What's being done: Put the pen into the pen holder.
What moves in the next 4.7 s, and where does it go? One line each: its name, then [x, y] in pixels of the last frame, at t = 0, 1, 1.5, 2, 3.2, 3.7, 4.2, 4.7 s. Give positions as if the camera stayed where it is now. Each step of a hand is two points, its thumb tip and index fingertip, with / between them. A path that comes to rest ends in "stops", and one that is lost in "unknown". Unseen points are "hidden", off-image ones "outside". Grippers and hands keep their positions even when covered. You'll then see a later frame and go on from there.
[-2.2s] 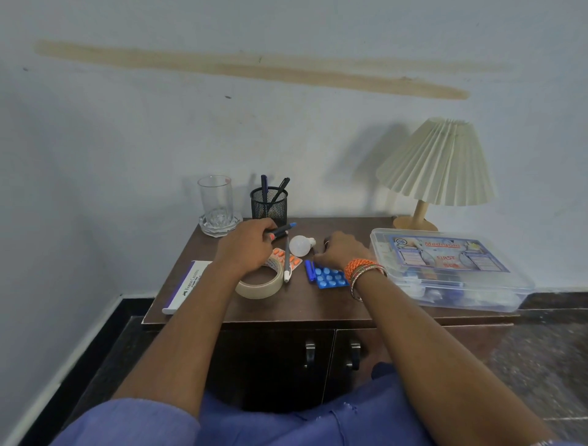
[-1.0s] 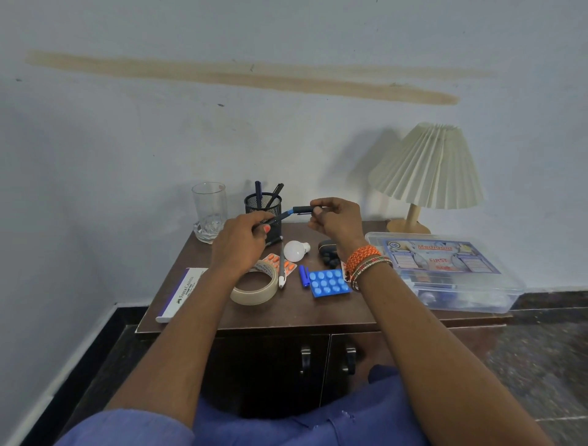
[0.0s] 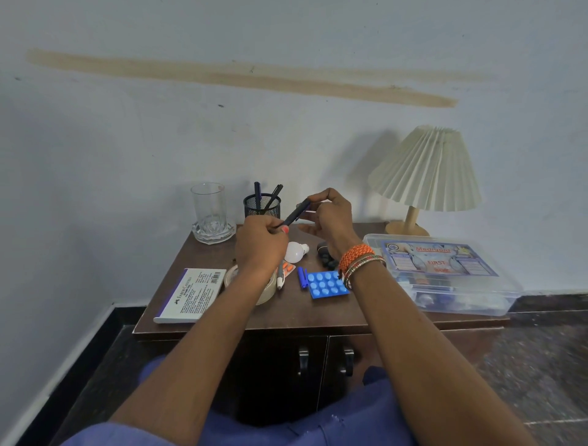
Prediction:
black pen with blue grip: [286, 223] [263, 184] [254, 184] [253, 213] stops
black pen cap: [302, 207] [278, 161] [258, 160] [243, 193] stops
black marker pen: [263, 243] [263, 243] [263, 243] [263, 243] [263, 243] [280, 252] [295, 260] [288, 248]
left hand: [283, 226]/[285, 221] [232, 229]/[232, 209] [225, 232]/[229, 215] [226, 233]/[230, 221] [227, 227]/[219, 208] [256, 261]/[258, 253] [254, 256]/[259, 252] [256, 249]/[263, 246]
right hand: [323, 220]/[311, 204] [276, 164]/[282, 157] [258, 162]/[259, 155] [245, 185]/[243, 179] [259, 214]/[251, 214] [282, 257]/[267, 254] [296, 243]/[300, 244] [277, 234]/[294, 228]

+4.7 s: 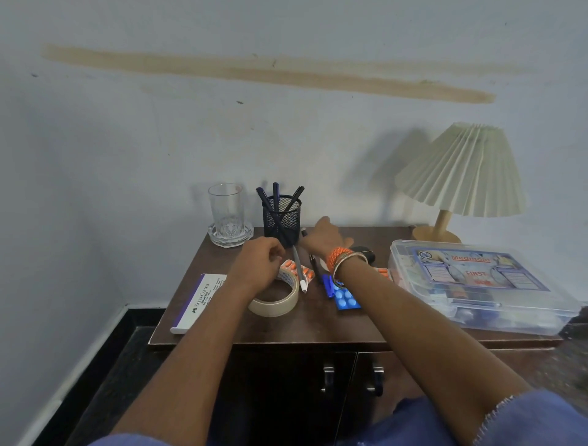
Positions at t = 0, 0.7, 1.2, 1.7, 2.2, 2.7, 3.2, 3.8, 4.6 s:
black marker pen: [311, 254] [283, 236] [313, 258] [296, 247] [300, 243] [305, 234] [304, 237] [303, 188] [286, 216]
blue marker cap: [328, 286] [328, 286] [325, 287] [320, 238] [321, 233] [318, 220] [313, 222] [325, 177] [299, 192]
left hand: [276, 255]/[284, 251] [271, 228]/[279, 235] [300, 260]/[299, 256] [284, 252]/[286, 243] [290, 246]/[293, 236] [308, 231]/[311, 231] [304, 236]/[308, 242] [264, 233]/[258, 209] [261, 234]/[260, 220]
right hand: [298, 238]/[315, 232] [306, 240]/[292, 223] [324, 274]/[332, 261] [322, 236]/[322, 237] [322, 229]/[317, 232] [330, 202]/[333, 208] [321, 208]/[324, 214] [328, 175]/[334, 172] [305, 183]/[308, 174]

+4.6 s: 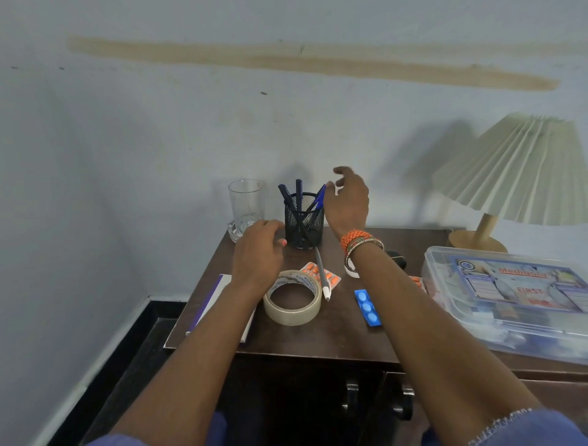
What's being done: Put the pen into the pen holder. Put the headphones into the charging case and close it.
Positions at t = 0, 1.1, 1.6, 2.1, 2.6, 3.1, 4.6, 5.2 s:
gray and white pen: [322, 273] [301, 211] [293, 211] [301, 210] [309, 209] [322, 205] [314, 203] [314, 203]
left hand: [283, 236]/[282, 220] [299, 224]/[304, 227] [299, 216]/[303, 220] [307, 223]/[310, 225] [310, 225]/[310, 223] [302, 224]/[301, 211] [285, 239]/[287, 223] [313, 236]/[321, 229]
right hand: [331, 181]/[334, 171] [296, 181]/[300, 195] [305, 257]/[294, 213] [315, 255]/[301, 220] [309, 224]/[314, 203] [349, 179]/[349, 177] [333, 189]/[337, 173] [374, 216]/[354, 211]

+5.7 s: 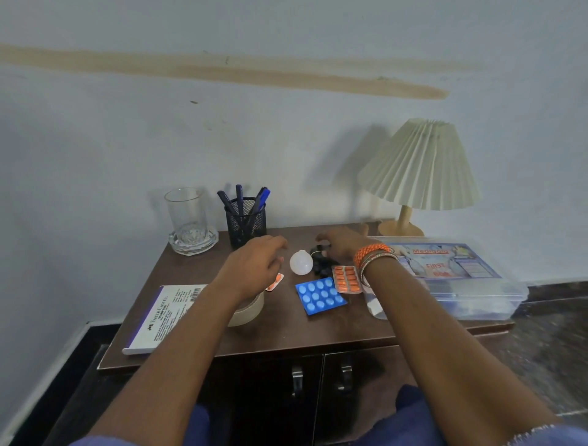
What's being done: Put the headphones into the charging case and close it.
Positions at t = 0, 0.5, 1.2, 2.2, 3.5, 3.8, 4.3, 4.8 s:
black earbud charging case with orange interior: [321, 253] [324, 252] [273, 173] [263, 210] [270, 225] stops
black earbud: [328, 265] [328, 265] [328, 265] [328, 265] hidden [324, 259] [307, 186] [286, 193]
left hand: [280, 255]/[288, 245] [272, 259]/[285, 250] [264, 200]/[260, 197] [261, 219]/[248, 193] [269, 235]/[262, 199] [269, 234]/[262, 197] [270, 235]/[264, 199] [270, 232]/[262, 194]
right hand: [321, 250]/[317, 238] [322, 263]/[328, 244] [276, 171]/[285, 169] [266, 178]/[274, 194] [312, 274]/[322, 267] [324, 253]/[325, 257] [315, 182]/[304, 180] [293, 187]/[286, 184]

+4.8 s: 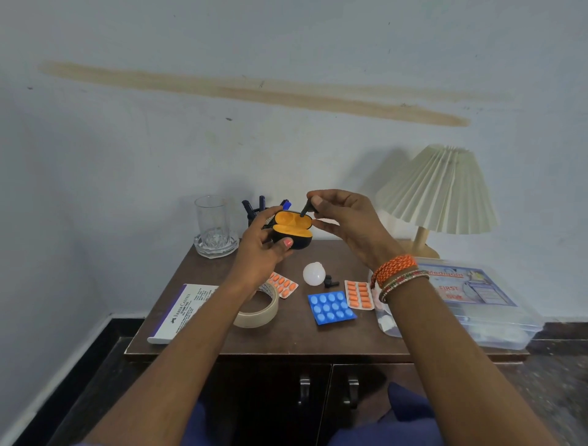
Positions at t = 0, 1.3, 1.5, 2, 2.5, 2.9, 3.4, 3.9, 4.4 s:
black earbud: [309, 206] [298, 220] [298, 220] [299, 220] [300, 227] [302, 237] [301, 235] hidden hidden
black earbud: [331, 282] [331, 282] [331, 282] [331, 282] [331, 282] [325, 280] [346, 237] [305, 227] hidden
left hand: [290, 241]/[285, 206] [287, 238]/[280, 205] [287, 238]/[281, 205] [287, 235]/[279, 202] [288, 241]/[282, 209] [289, 250]/[284, 217] stops
right hand: [315, 201]/[308, 197] [302, 212]/[304, 213] [302, 217]/[301, 216] [311, 213]/[301, 208] [342, 230]/[319, 220] [323, 285]/[326, 274] [337, 237]/[337, 231] [305, 214]/[307, 217] [300, 222]/[295, 214]

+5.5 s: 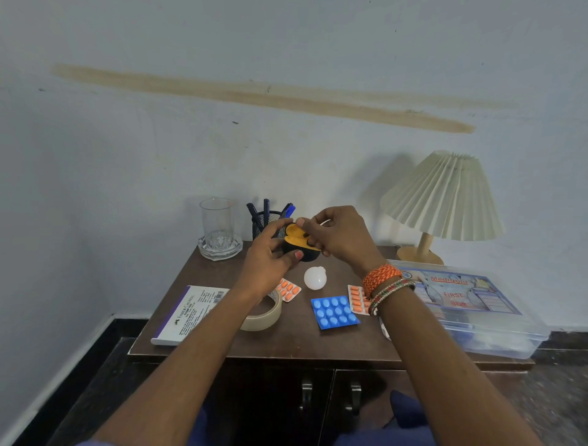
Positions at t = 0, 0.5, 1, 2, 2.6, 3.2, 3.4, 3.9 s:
black earbud charging case with orange interior: [300, 244] [303, 246] [301, 247] [296, 237] [296, 238] [312, 241] [310, 244] [305, 252]
left hand: [298, 255]/[294, 220] [302, 258]/[298, 223] [297, 259]/[295, 223] [295, 245]/[287, 215] [289, 240]/[281, 232] [268, 261]/[278, 244] [276, 263]/[287, 245] [273, 266]/[283, 252]
right hand: [299, 215]/[308, 227] [301, 224]/[302, 238] [297, 236]/[307, 241] [310, 229]/[305, 225] [298, 254]/[297, 226] [311, 252]/[315, 234] [311, 254]/[312, 236] [306, 261]/[305, 243]

